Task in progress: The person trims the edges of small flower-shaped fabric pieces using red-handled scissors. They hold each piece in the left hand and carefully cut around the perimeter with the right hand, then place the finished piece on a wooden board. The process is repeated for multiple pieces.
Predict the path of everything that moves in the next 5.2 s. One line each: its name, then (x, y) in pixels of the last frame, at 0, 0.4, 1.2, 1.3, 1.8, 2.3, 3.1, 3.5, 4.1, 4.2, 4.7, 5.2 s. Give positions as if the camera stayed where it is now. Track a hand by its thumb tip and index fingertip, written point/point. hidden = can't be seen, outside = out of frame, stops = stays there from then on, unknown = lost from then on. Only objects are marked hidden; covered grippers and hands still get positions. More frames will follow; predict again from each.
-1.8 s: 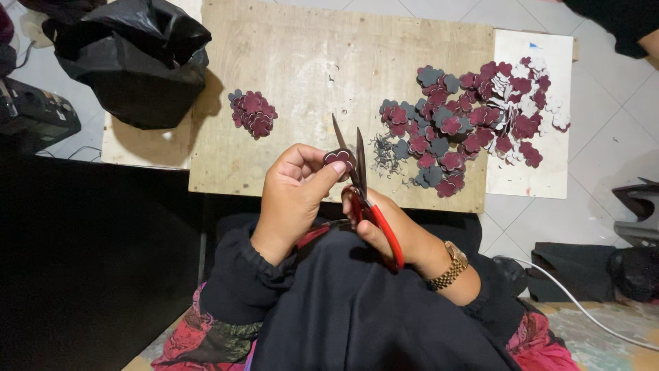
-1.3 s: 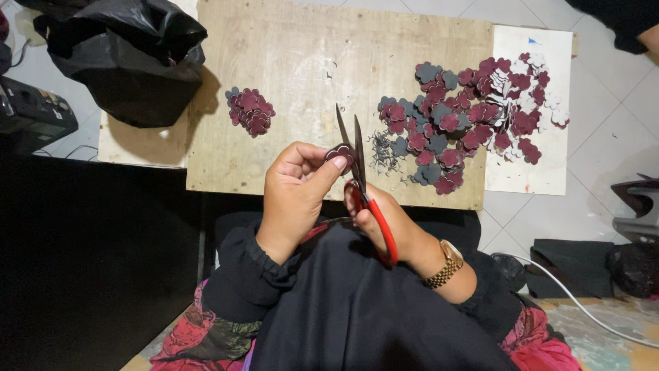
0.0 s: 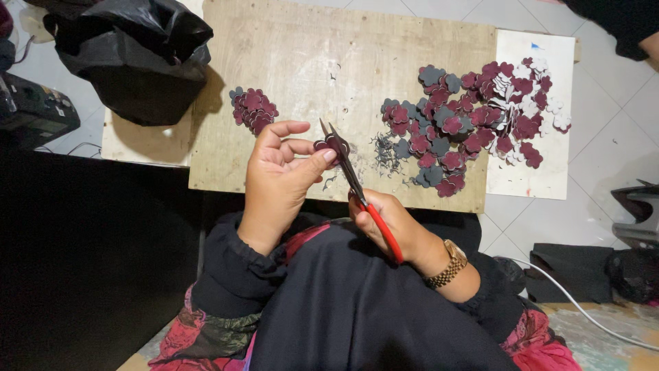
red-handled scissors: (360, 197) (359, 197) (361, 199) (362, 199) (368, 199) (371, 197) (372, 191) (371, 190) (366, 189) (367, 190) (368, 186) (368, 192)
maroon fabric flower piece: (332, 150) (329, 151) (341, 162) (340, 162) (352, 168) (355, 172) (351, 164) (346, 162) (336, 152) (335, 152) (332, 150) (345, 145)
left hand: (327, 156)/(308, 127) (320, 156)/(301, 124) (330, 168)/(315, 137) (333, 169)/(318, 137) (342, 168)/(341, 165) (352, 179)/(344, 179) (347, 168)/(344, 170) (339, 165)/(337, 164) (328, 152)/(327, 151) (328, 151)/(326, 148) (324, 151)/(330, 143) (339, 150)/(336, 133)
right hand: (359, 218)/(361, 221) (357, 216)/(360, 222) (364, 225)/(359, 220) (366, 226)/(356, 218) (378, 230)/(344, 210) (373, 224)/(349, 208) (374, 215)/(360, 210) (370, 211)/(360, 212) (361, 206)/(364, 216) (360, 206)/(364, 217) (363, 208)/(359, 208) (370, 226)/(349, 206)

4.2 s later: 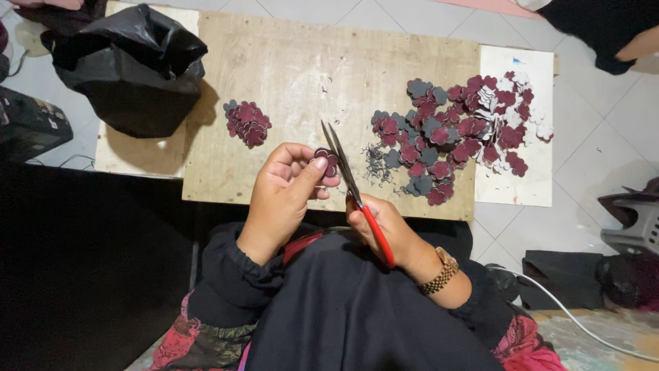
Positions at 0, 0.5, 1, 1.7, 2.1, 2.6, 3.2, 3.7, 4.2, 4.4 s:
maroon fabric flower piece: (326, 162) (323, 160) (336, 155) (341, 163) (341, 163) (333, 164) (328, 165) (332, 165) (336, 168) (339, 172)
left hand: (320, 161)/(318, 159) (316, 161)/(321, 153) (331, 160)/(328, 144) (338, 165)/(335, 152) (337, 165)/(334, 151) (330, 167)/(319, 148) (321, 165)/(308, 153) (323, 165)/(299, 154) (329, 170)/(308, 158) (336, 175)/(323, 159)
right hand: (352, 214)/(356, 225) (354, 216)/(351, 217) (361, 234)/(341, 215) (366, 229)/(341, 211) (368, 226)/(346, 214) (367, 228)/(351, 222) (359, 232)/(358, 228) (358, 234)/(351, 224) (358, 235)/(349, 222) (367, 243)/(349, 221)

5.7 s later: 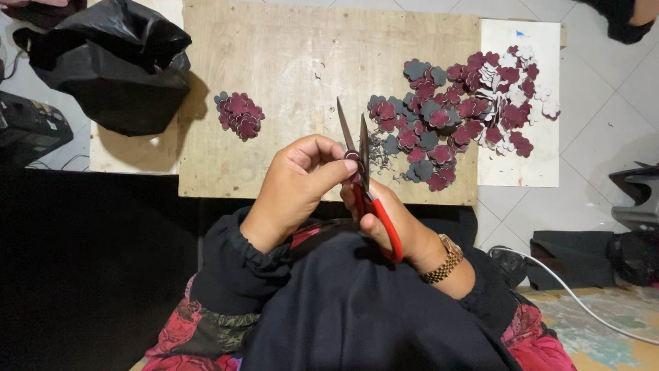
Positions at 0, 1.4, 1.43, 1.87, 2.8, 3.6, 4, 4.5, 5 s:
red-handled scissors: (367, 192) (361, 189) (361, 189) (367, 178) (362, 185) (358, 184) (361, 190) stops
maroon fabric flower piece: (352, 165) (332, 161) (332, 162) (321, 152) (336, 157) (329, 143) stops
left hand: (348, 164)/(345, 160) (329, 156)/(328, 154) (329, 155)/(327, 153) (324, 153)/(328, 144) (336, 155)/(337, 150) (327, 148)/(327, 135) (332, 150)/(333, 137) (329, 155)/(313, 127) (326, 153)/(321, 141)
right hand: (368, 222)/(340, 192) (356, 210)/(358, 212) (356, 209)/(358, 212) (350, 196)/(356, 203) (361, 203)/(345, 204) (351, 210)/(344, 200) (359, 218)/(341, 199) stops

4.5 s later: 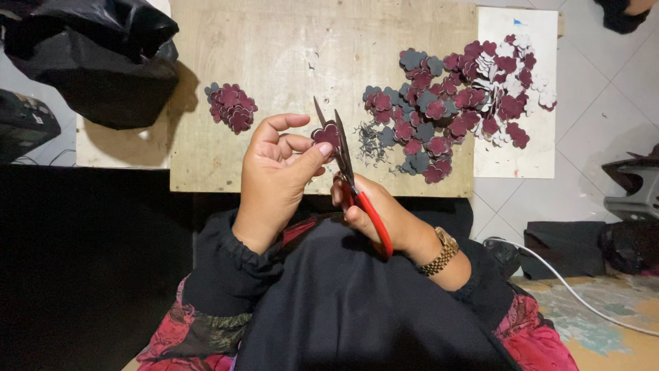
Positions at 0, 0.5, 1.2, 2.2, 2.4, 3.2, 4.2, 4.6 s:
maroon fabric flower piece: (326, 138) (328, 139) (325, 148) (322, 150) (321, 150) (320, 152) (331, 160) (328, 156)
left hand: (324, 148)/(307, 119) (321, 145)/(316, 134) (326, 149)/(315, 147) (320, 152)/(313, 149) (322, 151)/(315, 148) (316, 151)/(316, 144) (331, 158)/(327, 151) (332, 156)/(326, 147)
right hand: (351, 212)/(335, 200) (355, 213)/(335, 195) (353, 211)/(335, 192) (349, 201)/(341, 206) (353, 202)/(341, 206) (358, 205)/(337, 196) (357, 217)/(327, 182) (356, 217)/(327, 188)

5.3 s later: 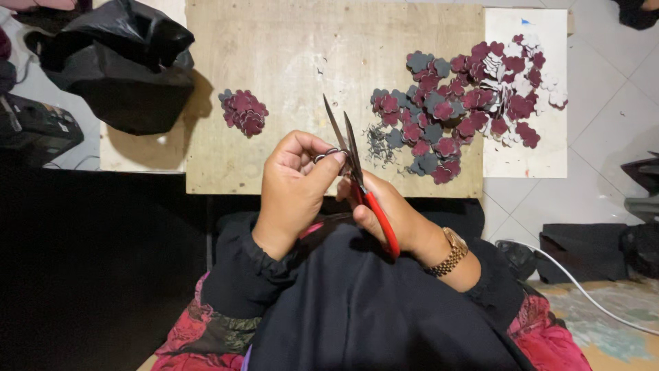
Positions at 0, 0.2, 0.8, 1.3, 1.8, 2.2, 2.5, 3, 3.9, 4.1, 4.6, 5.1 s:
maroon fabric flower piece: (334, 160) (336, 158) (331, 150) (332, 141) (330, 140) (332, 142) (334, 151) (331, 155) (329, 155) (341, 160) (346, 161) (336, 160)
left hand: (338, 156)/(328, 152) (339, 155)/(331, 150) (335, 150)/(333, 136) (326, 142)/(324, 134) (327, 142)/(321, 128) (330, 144)/(313, 122) (334, 153)/(319, 127) (329, 156)/(314, 133) (328, 151)/(323, 141) (340, 158)/(330, 150) stops
right hand: (359, 214)/(340, 192) (360, 211)/(347, 195) (363, 209)/(356, 202) (363, 205)/(363, 205) (362, 206)/(362, 205) (365, 213)/(349, 199) (364, 212)/(355, 204) (361, 217)/(361, 209) (373, 214)/(348, 192) (368, 219)/(347, 199) (369, 214)/(352, 194) (369, 214)/(360, 205)

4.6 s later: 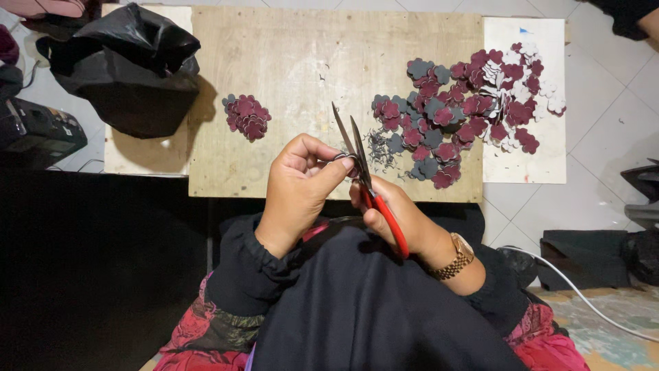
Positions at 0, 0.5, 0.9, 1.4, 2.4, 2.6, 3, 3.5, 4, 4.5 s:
red-handled scissors: (370, 189) (369, 190) (372, 189) (368, 191) (365, 188) (366, 188) (366, 190) (365, 192) (380, 185) (390, 184)
maroon fabric flower piece: (347, 165) (337, 164) (332, 158) (336, 156) (334, 153) (334, 151) (329, 149) (328, 151) (321, 140) (314, 153)
left hand: (346, 163)/(334, 158) (341, 164)/(333, 155) (340, 163)/(331, 149) (340, 158)/(334, 151) (334, 156)/(333, 143) (335, 154)/(326, 135) (329, 154)/(317, 130) (325, 155)/(314, 131) (315, 140)/(312, 128) (314, 144)/(314, 142)
right hand: (370, 217)/(353, 198) (370, 217)/(361, 208) (371, 214)/(361, 208) (369, 220)/(352, 201) (363, 210)/(360, 208) (365, 212)/(362, 209) (363, 212)/(364, 212) (363, 213)/(364, 214) (387, 208)/(362, 204) (390, 200)/(373, 202)

